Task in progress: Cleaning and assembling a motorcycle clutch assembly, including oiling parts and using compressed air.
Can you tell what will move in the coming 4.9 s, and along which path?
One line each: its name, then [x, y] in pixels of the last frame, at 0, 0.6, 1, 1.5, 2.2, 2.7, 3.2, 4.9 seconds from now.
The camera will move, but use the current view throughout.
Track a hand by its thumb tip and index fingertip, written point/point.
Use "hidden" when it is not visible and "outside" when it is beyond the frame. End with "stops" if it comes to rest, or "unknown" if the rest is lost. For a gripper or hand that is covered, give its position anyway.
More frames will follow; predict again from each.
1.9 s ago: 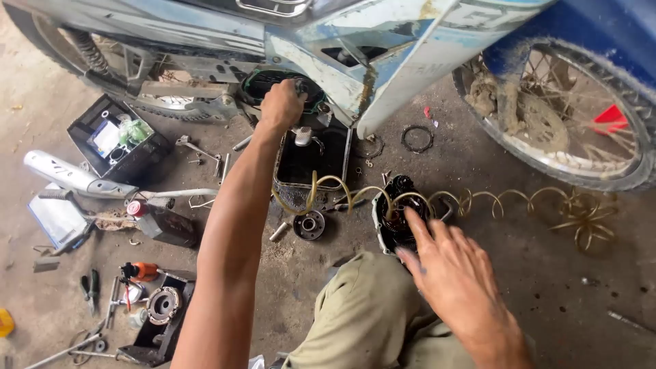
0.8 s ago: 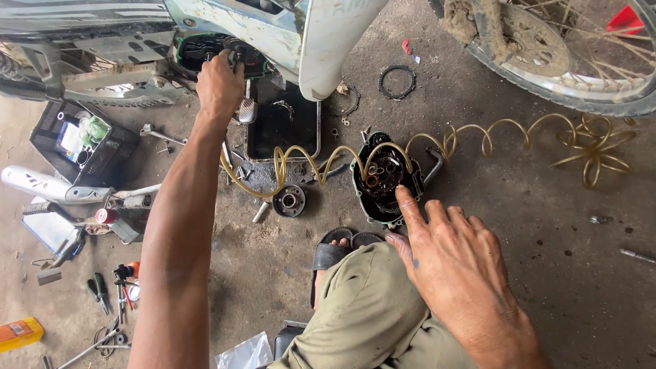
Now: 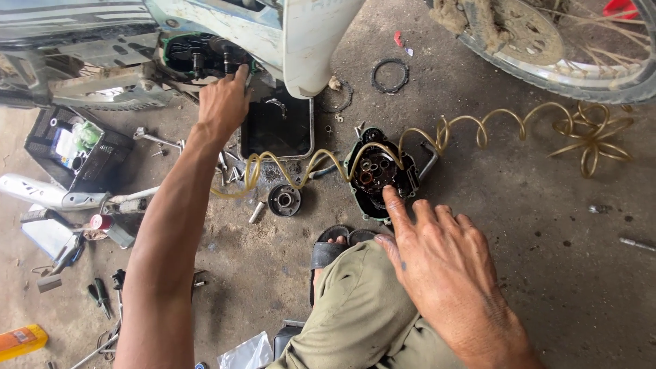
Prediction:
metal air blow gun: [246, 81] [250, 77] hidden hidden hidden hidden hidden [268, 239]
yellow coiled air hose: [405, 139] [410, 132] [415, 129] [417, 135] [414, 138] [415, 137] [412, 138] [388, 227]
left hand: [251, 90]/[243, 66] [251, 88]/[243, 74] [234, 77]/[236, 63] [268, 120]/[255, 101] [259, 120]/[257, 89] [258, 120]/[256, 88] [258, 123]/[243, 106] [264, 236]/[258, 235]
right hand: [381, 243]/[388, 190] [376, 237]/[384, 182] [381, 236]/[388, 181] [383, 248]/[387, 189] [376, 243]/[383, 187] [378, 244]/[382, 187] [382, 234]/[391, 181] [434, 260]/[456, 246]

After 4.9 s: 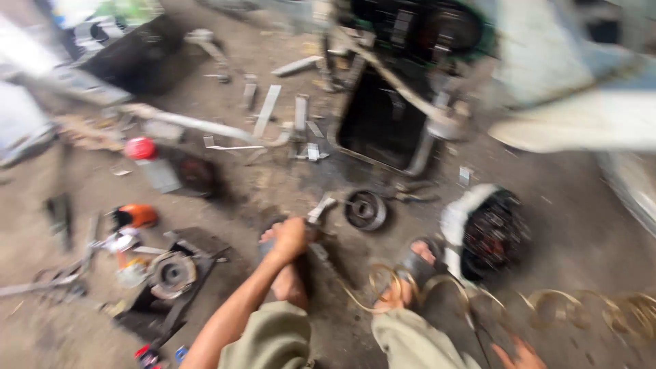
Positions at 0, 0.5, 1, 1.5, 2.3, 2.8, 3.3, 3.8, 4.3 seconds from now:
yellow coiled air hose: [492, 302] [351, 259] [533, 245] [547, 258] stops
grey oil bottle with red cap: [172, 170] [172, 170] [172, 170] [172, 170] [172, 170] [225, 165] [330, 157] [329, 143] [325, 153]
left hand: [312, 232]/[304, 227] [228, 260]/[224, 245] [261, 246]/[263, 237] [324, 253]/[328, 232] [190, 185]/[155, 190] [241, 180]/[207, 161] [367, 165]/[390, 140] [380, 145]/[400, 124] [371, 147]/[390, 123]

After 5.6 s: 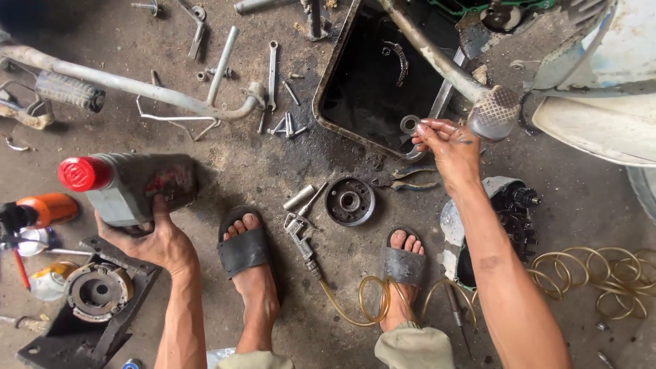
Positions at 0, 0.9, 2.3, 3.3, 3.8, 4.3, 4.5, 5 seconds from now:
metal air blow gun: [299, 233] [299, 233] [294, 234] [456, 152] [451, 151] [286, 230] [287, 244] [292, 237]
yellow coiled air hose: [550, 273] [550, 273] [472, 290] [570, 254] [562, 251] [496, 267] [492, 269] [565, 235]
flat steel washer: [410, 125] hidden [473, 142] hidden hidden [349, 203] stops
left hand: [160, 197]/[103, 205] [240, 236]/[232, 218] [297, 230]/[279, 221] [469, 147]/[464, 144] [459, 149]/[458, 144] [283, 216]/[285, 206] [287, 229]/[284, 219] [267, 239]/[271, 232]
right hand: [418, 129]/[422, 122] [494, 146]/[498, 150] [471, 142]/[481, 133] [519, 137]/[520, 128] [499, 147]/[518, 135] [359, 202]/[354, 197] [351, 202]/[348, 198] [350, 215]/[354, 202]

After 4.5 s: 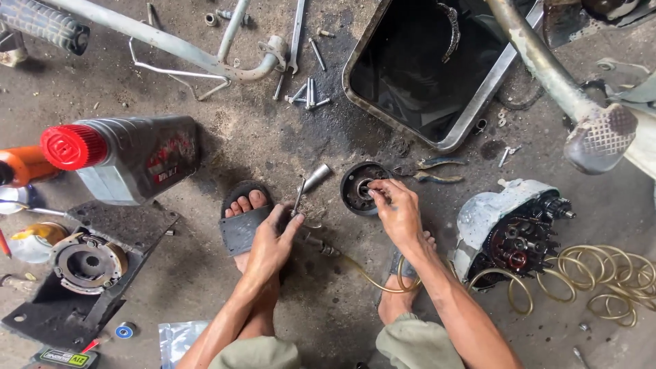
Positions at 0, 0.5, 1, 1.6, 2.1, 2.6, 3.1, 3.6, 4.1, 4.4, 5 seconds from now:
yellow coiled air hose: [523, 287] [627, 274] stops
grey oil bottle with red cap: [131, 157] [131, 157] [131, 157] [131, 157] [131, 157] [131, 157] [131, 157] [131, 157] [247, 129] [316, 134] [363, 155]
small copper-coloured gear with steel sleeve: [518, 258] [518, 258] [518, 258] [518, 258] [518, 258] [515, 260] [569, 267] [503, 229] [444, 164] [430, 132] [444, 142]
left hand: [303, 216]/[299, 203] [283, 228]/[287, 220] [258, 216]/[252, 203] [274, 223]/[270, 208] [278, 225]/[273, 210] [279, 226]/[277, 212] [275, 227]/[272, 212] [174, 209]/[108, 213] [232, 171]/[210, 123] [326, 158]/[370, 128] [412, 198]/[442, 148]
right hand: [373, 190]/[371, 186] [372, 206]/[378, 191] [547, 254]/[554, 246] [550, 260]/[554, 252] [557, 258]/[560, 244] [517, 258]/[524, 258] [565, 269]/[563, 263] [529, 238]/[513, 209] [464, 147]/[440, 145] [437, 107]/[429, 117] [453, 105]/[442, 115]

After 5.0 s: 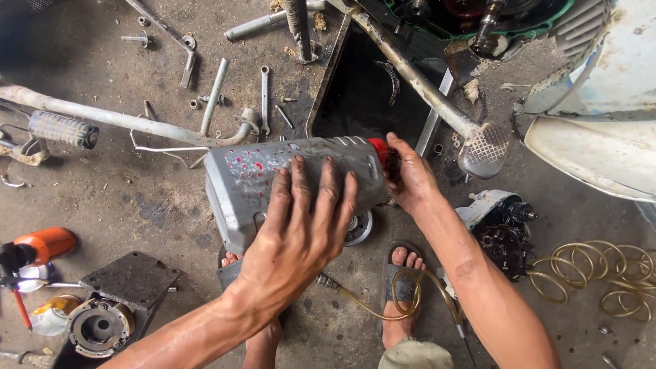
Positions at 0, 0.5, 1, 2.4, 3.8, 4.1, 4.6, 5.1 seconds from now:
metal air blow gun: [324, 280] [324, 280] [324, 280] [334, 264] hidden hidden [247, 252] [247, 252]
yellow coiled air hose: [551, 277] [551, 277] [551, 277] [545, 281] [583, 253] [574, 258] [521, 273] [521, 273]
grey oil bottle with red cap: [297, 188] [308, 189] [286, 191] [125, 217] stops
small copper-coloured gear with steel sleeve: [393, 166] [390, 165] [347, 162] [447, 153] hidden [511, 156] [423, 207] [349, 245]
left hand: [336, 214]/[351, 172] [324, 217]/[336, 180] [252, 233]/[233, 194] [341, 256]/[355, 239] [510, 139]/[502, 156] [486, 159]/[489, 182] [269, 253]/[267, 249] [336, 261]/[341, 227]
right hand: [391, 136]/[386, 145] [384, 130]/[387, 141] [344, 140]/[342, 143] [463, 136]/[452, 144] [566, 142]/[539, 128] [538, 135]/[520, 140] [442, 211]/[422, 188] [360, 263]/[354, 234]

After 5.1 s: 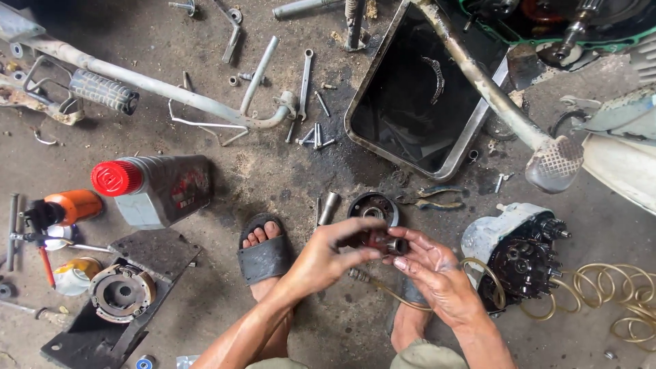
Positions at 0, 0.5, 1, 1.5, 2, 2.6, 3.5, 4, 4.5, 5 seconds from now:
small copper-coloured gear with steel sleeve: [390, 244] [381, 255] [389, 264] [386, 266] [383, 256] [388, 263] [402, 248] [401, 243] [388, 259] [358, 241]
left hand: [379, 259]/[387, 225] [367, 265]/[375, 236] [381, 281]/[383, 247] [376, 277]/[381, 252] [377, 273]/[382, 237] [381, 275]/[389, 247] [270, 294]/[283, 276] [393, 259]/[395, 226] [376, 260]/[383, 242] [351, 247]/[356, 224]
right hand: [397, 263]/[391, 233] [386, 276]/[394, 251] [400, 280]/[406, 262] [395, 280]/[403, 267] [386, 280]/[398, 252] [396, 280]/[400, 256] [408, 262]/[410, 234] [401, 265]/[413, 241] [389, 279]/[403, 253] [570, 269]/[580, 260]

